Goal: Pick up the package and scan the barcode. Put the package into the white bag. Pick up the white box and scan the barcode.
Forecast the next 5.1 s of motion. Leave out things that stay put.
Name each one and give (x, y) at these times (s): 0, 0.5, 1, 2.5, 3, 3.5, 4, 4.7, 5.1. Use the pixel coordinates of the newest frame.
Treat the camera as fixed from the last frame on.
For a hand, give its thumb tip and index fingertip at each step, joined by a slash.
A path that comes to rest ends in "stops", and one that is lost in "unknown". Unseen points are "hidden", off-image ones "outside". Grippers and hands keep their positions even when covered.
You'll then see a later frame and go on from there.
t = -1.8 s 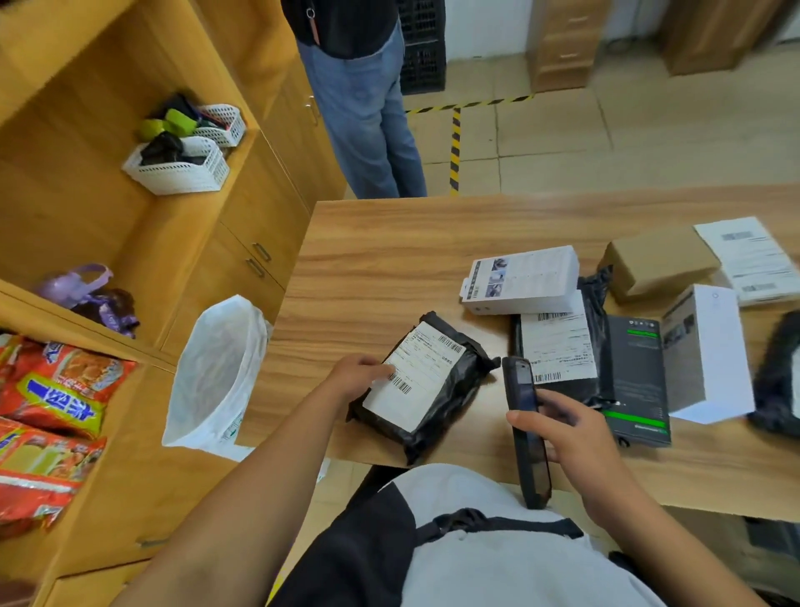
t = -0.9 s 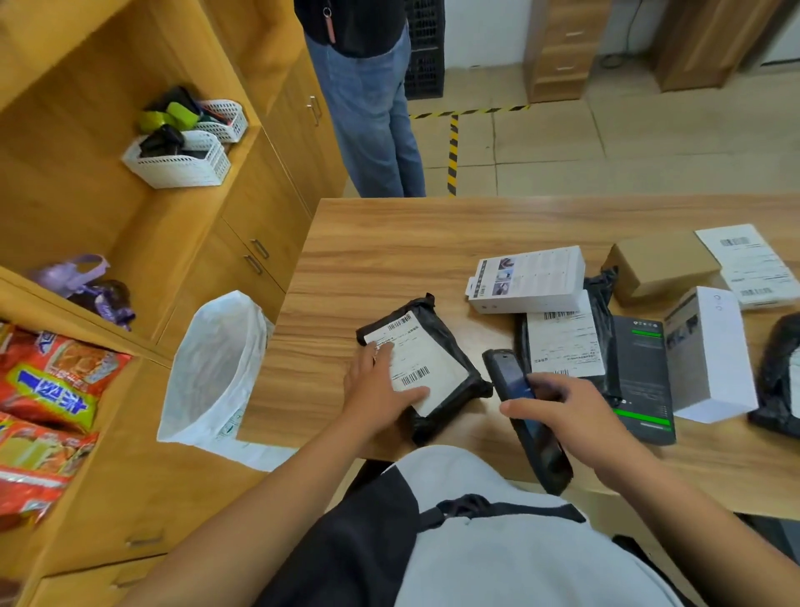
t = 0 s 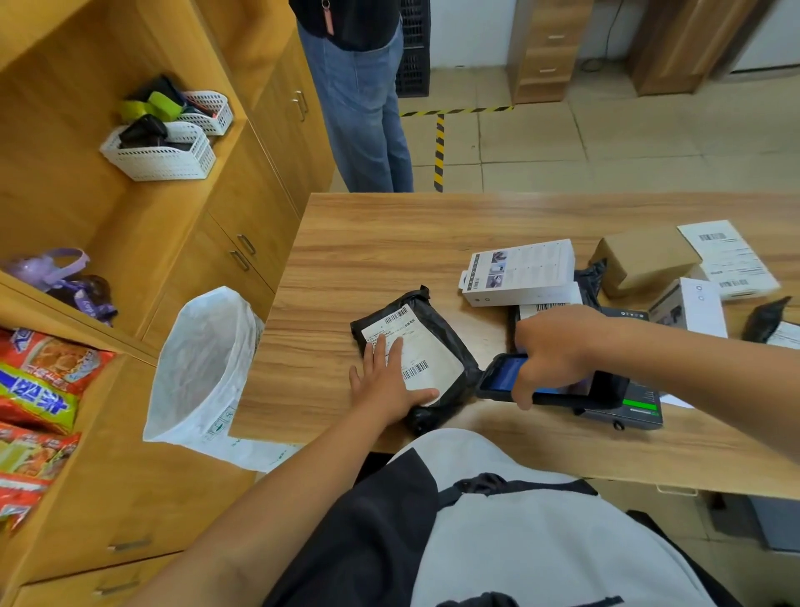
black handheld barcode scanner: (551, 386) (559, 406) (523, 411) (277, 362) (294, 373) (402, 418) (530, 492) (608, 472) (543, 420)
black plastic package with label: (416, 359) (421, 364) (401, 376) (164, 338) (166, 349) (202, 351) stops
white box with hang tab: (519, 273) (519, 273) (519, 273) (519, 273) (519, 273) (519, 273) (527, 272) (522, 280) (416, 320)
left hand: (436, 391)/(395, 335) (420, 399)/(447, 343) (407, 414)/(396, 345) (190, 361)/(148, 341) (222, 339)/(227, 330) (377, 313)/(387, 303) (536, 307)/(558, 254) (541, 288)/(556, 226) (402, 354)/(371, 292)
right hand: (511, 405)/(544, 376) (523, 406)/(536, 389) (510, 395)/(502, 383) (255, 353)/(287, 341) (284, 356)/(303, 349) (404, 395)/(408, 386) (536, 467)/(539, 461) (603, 446)/(606, 442) (532, 400)/(531, 390)

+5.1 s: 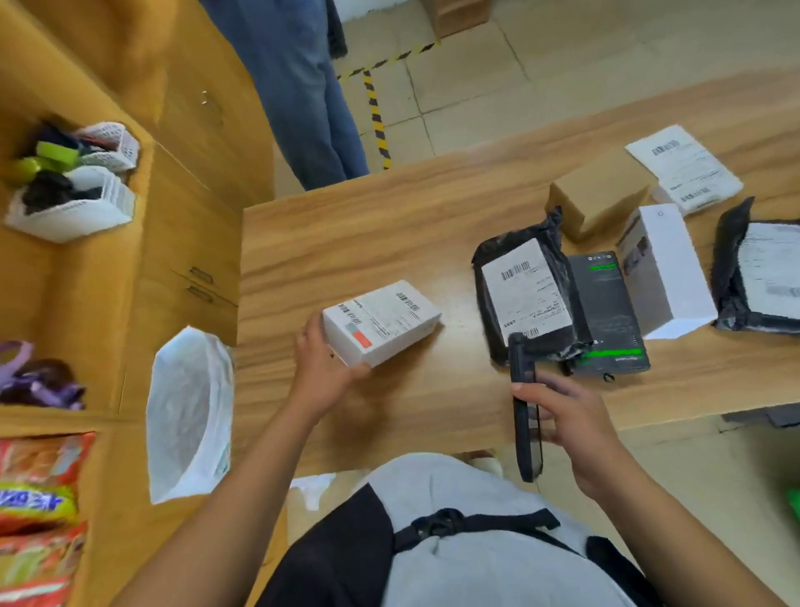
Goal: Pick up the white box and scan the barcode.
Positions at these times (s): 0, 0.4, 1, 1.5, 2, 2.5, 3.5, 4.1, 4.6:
black handheld barcode scanner: (525, 407) (451, 398) (427, 416) (370, 435) (355, 422) (358, 440) (168, 407) (186, 399) (237, 409)
white box with hang tab: (381, 323) (286, 383) (320, 373) (341, 359) (346, 360) (344, 364) (150, 396) (148, 404) hidden
left hand: (373, 370)/(324, 312) (321, 428)/(257, 420) (282, 377)/(261, 371) (313, 361)/(312, 329) (319, 358)/(325, 324) (353, 389)/(325, 330) (162, 425)/(124, 408) (168, 418)/(129, 411) (190, 390)/(182, 379)
right hand: (509, 389)/(507, 379) (424, 391)/(434, 366) (408, 403)/(417, 385) (330, 434)/(377, 404) (319, 437)/(356, 406) (313, 438)/(372, 426) (154, 393)/(162, 380) (176, 384)/(177, 378) (213, 401)/(244, 374)

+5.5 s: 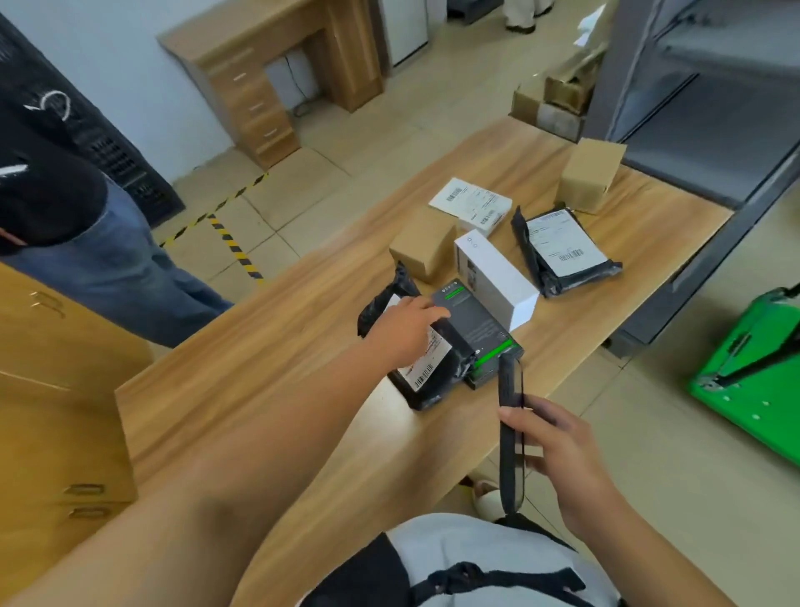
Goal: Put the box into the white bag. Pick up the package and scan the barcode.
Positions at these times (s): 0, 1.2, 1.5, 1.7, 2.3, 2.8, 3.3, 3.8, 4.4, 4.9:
black handheld barcode scanner: (511, 433) (503, 394) (508, 399) (514, 397) (511, 397) (512, 420) (514, 419) (507, 428) (455, 439) (395, 454)
black plastic package with label: (415, 343) (372, 420) (384, 417) (384, 414) (381, 415) (382, 422) (374, 430) (362, 430) (331, 412) (338, 412)
left hand: (415, 330)/(446, 310) (326, 423)/(328, 422) (358, 433)/(308, 442) (405, 430)/(349, 396) (426, 440)/(361, 391) (416, 458)/(363, 398) (398, 477)/(359, 405) (374, 483)/(323, 402) (346, 441)/(295, 402) (359, 448)/(305, 395)
right hand: (500, 414)/(496, 407) (487, 382)/(480, 374) (490, 388)/(485, 379) (494, 385)/(490, 378) (486, 420)/(497, 383) (487, 447)/(493, 403) (489, 449)/(500, 406) (483, 460)/(491, 412) (421, 438)/(432, 405) (373, 441)/(375, 435)

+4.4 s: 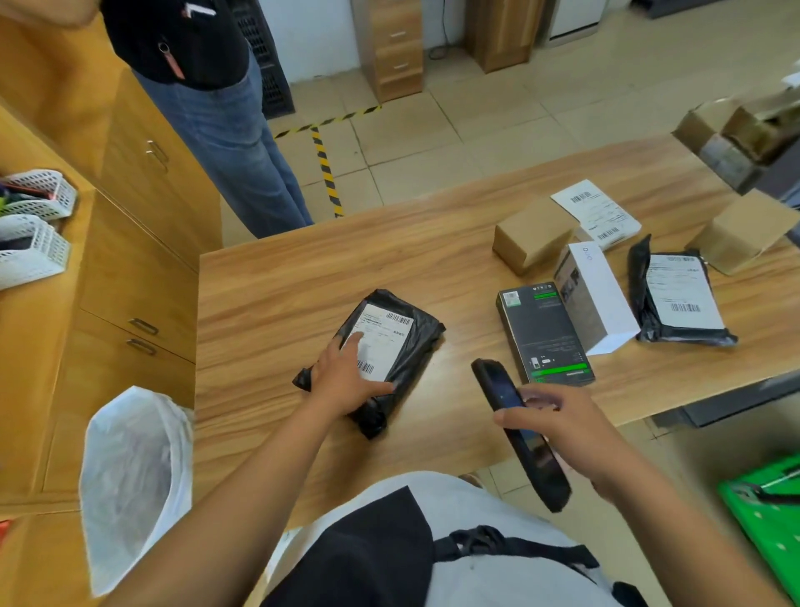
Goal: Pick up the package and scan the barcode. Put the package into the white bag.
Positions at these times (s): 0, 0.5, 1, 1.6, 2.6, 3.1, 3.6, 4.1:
black handheld barcode scanner: (521, 434) (461, 422) (334, 435) (208, 453) (200, 467) (356, 427) (562, 420) (642, 417)
black plastic package with label: (378, 355) (384, 358) (268, 408) (117, 478) (166, 480) (166, 480) hidden hidden
left hand: (392, 387)/(357, 333) (400, 399)/(367, 331) (268, 439)/(208, 396) (114, 492)/(39, 484) (165, 496)/(166, 479) (282, 409)/(286, 393) (479, 377)/(482, 360) (572, 388)/(586, 340)
right hand: (496, 420)/(502, 393) (448, 401)/(444, 397) (309, 427)/(323, 412) (179, 465)/(207, 433) (178, 466)/(194, 446) (330, 416)/(357, 389) (552, 401)/(547, 399) (628, 392)/(626, 391)

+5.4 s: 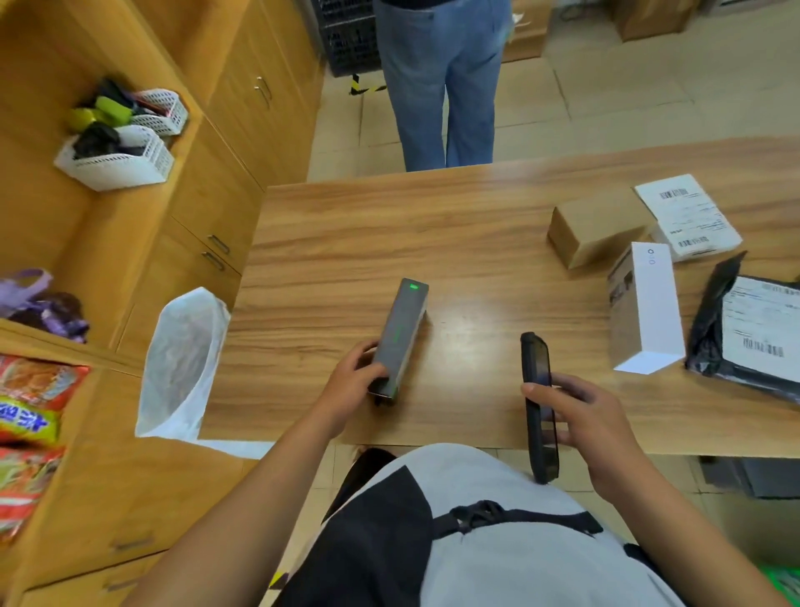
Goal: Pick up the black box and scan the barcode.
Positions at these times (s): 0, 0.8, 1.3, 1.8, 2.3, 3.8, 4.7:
black handheld barcode scanner: (540, 407) (557, 411) (555, 413) (550, 417) (482, 398) (461, 432) (401, 418)
black box with green stripes: (400, 338) (377, 337) (402, 346) (419, 343) (442, 346) (455, 353) (447, 354)
left hand: (387, 368)/(385, 341) (373, 368)/(351, 333) (394, 380)/(380, 314) (391, 342)/(391, 292) (403, 341)/(405, 312) (413, 327)/(442, 304) (411, 388)/(417, 325)
right hand: (521, 385)/(531, 371) (542, 391)/(551, 375) (539, 390)/(550, 371) (533, 391)/(546, 379) (444, 384)/(474, 373) (438, 397)/(455, 408) (395, 392)/(406, 396)

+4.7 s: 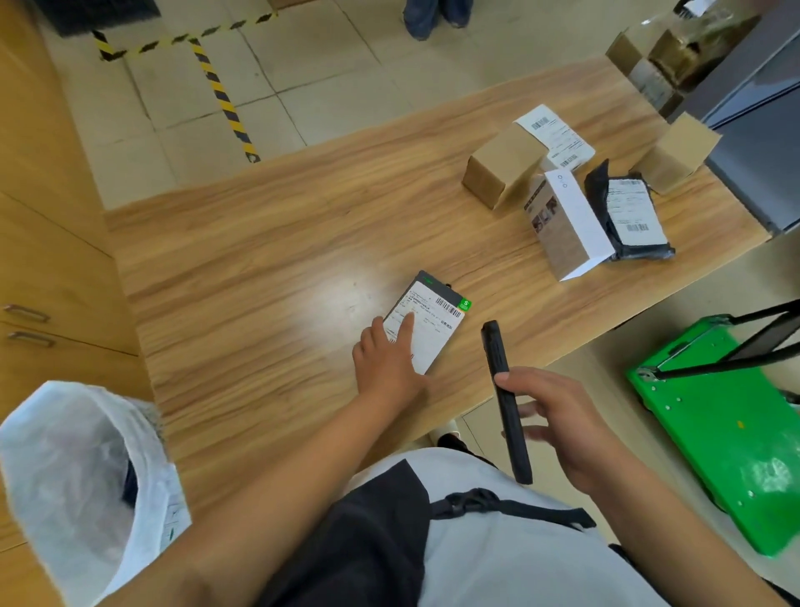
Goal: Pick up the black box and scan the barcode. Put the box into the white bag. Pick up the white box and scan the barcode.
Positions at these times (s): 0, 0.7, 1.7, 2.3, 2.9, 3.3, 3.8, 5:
black handheld barcode scanner: (508, 402) (349, 401) (310, 409) (438, 387) (633, 332) (679, 322) (647, 309) (628, 302)
black box with green stripes: (421, 325) (160, 427) hidden hidden hidden hidden hidden hidden
white box with hang tab: (568, 224) (568, 224) (568, 224) (568, 224) (568, 224) (556, 226) (504, 288) (428, 309)
left hand: (428, 371)/(404, 310) (206, 448)/(123, 426) (123, 478)/(105, 459) (305, 374)/(303, 357) (571, 250)/(544, 234) (610, 232)/(556, 195) (521, 304)/(502, 292) (415, 317)/(453, 267)
right hand: (501, 382)/(484, 380) (324, 395)/(329, 388) (285, 401)/(294, 391) (422, 370)/(421, 364) (627, 310)/(619, 310) (675, 299)/(668, 298) (637, 292)/(630, 293) (618, 286)/(608, 283)

